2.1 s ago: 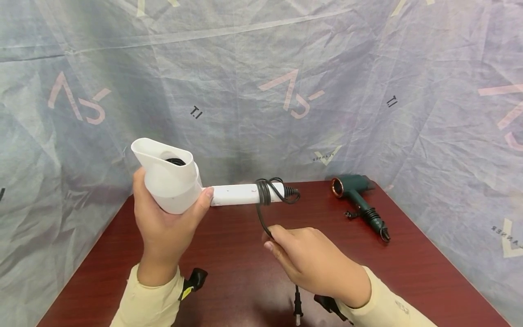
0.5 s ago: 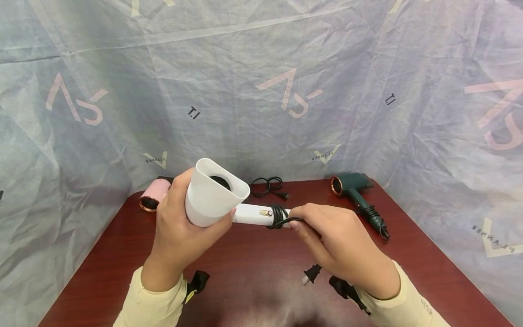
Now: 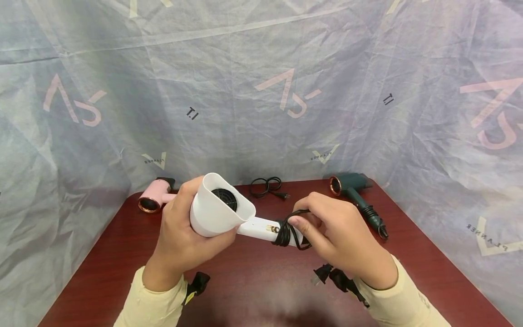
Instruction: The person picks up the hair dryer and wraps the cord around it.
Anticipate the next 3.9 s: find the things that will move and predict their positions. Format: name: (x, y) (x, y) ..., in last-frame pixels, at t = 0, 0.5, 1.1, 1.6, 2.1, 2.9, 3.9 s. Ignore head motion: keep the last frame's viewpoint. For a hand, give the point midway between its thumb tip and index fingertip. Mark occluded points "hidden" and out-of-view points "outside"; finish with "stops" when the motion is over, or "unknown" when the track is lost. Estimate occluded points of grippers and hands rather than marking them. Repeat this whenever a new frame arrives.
white hair dryer with black cord: (239, 222) (232, 227) (226, 222) (223, 216) (220, 209) (201, 194) (202, 195)
left hand: (224, 204) (221, 210) (217, 204) (213, 197) (209, 195) (186, 179) (187, 177)
right hand: (292, 222) (288, 227) (280, 226) (274, 228) unknown

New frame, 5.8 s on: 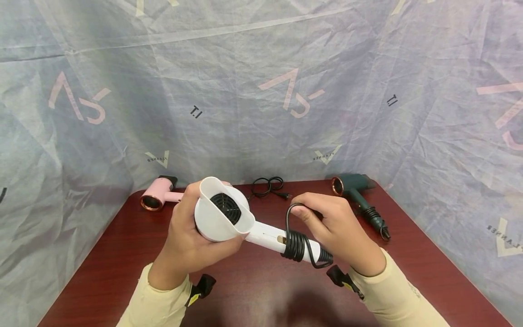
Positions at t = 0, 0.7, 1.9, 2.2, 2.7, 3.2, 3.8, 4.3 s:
white hair dryer with black cord: (246, 228) (235, 217) (224, 201) (222, 199) (228, 199) (242, 207) (247, 213) (249, 210)
left hand: (234, 210) (223, 201) (209, 185) (209, 182) (217, 183) (233, 192) (241, 200) (245, 201)
right hand: (291, 211) (279, 221) (271, 242) (275, 250) (275, 238) (287, 217) (288, 216) (270, 229)

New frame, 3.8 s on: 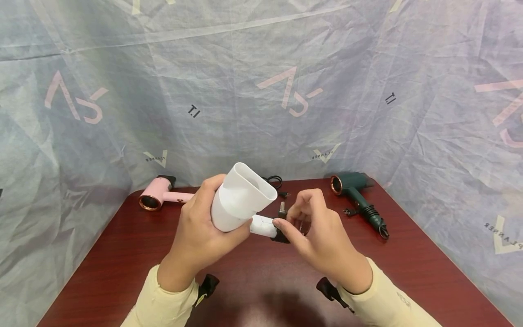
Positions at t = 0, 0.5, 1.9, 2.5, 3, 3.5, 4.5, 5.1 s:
white hair dryer with black cord: (245, 213) (246, 208) (295, 192) (308, 195) (310, 195) (309, 193) (311, 187) (311, 187)
left hand: (239, 200) (243, 201) (243, 202) (245, 201) (247, 203) (224, 207) (162, 196) (154, 202)
right hand: (286, 216) (268, 228) (304, 213) (315, 212) stops

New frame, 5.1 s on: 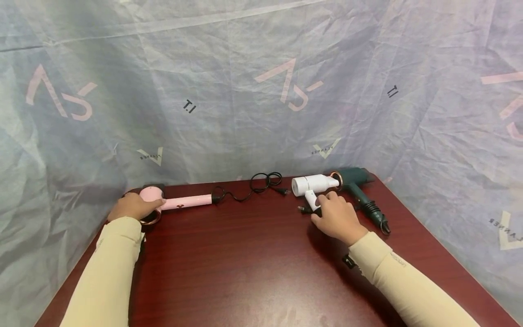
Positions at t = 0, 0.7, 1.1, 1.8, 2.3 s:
pink hair dryer with black nozzle and cord: (166, 203) (163, 210) (169, 199) (202, 177) (210, 183)
left hand: (150, 202) (152, 214) (161, 201) (179, 165) (179, 170)
right hand: (317, 211) (318, 210) (304, 203) (270, 185) (276, 203)

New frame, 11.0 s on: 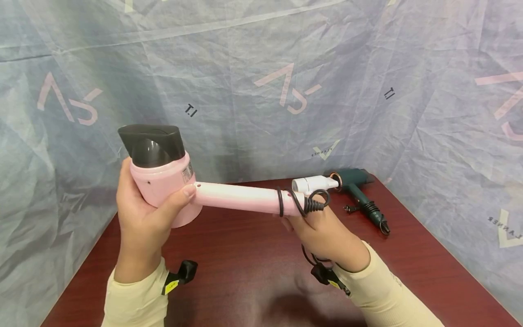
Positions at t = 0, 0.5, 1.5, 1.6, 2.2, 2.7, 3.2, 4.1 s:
pink hair dryer with black nozzle and cord: (199, 193) (182, 178) (174, 175) (174, 174) (190, 181) (213, 195) (221, 210) (205, 201)
left hand: (175, 170) (155, 162) (144, 158) (144, 157) (161, 159) (191, 171) (203, 183) (184, 175)
right hand: (281, 214) (275, 221) (274, 241) (275, 240) (283, 229) (297, 208) (298, 202) (286, 203)

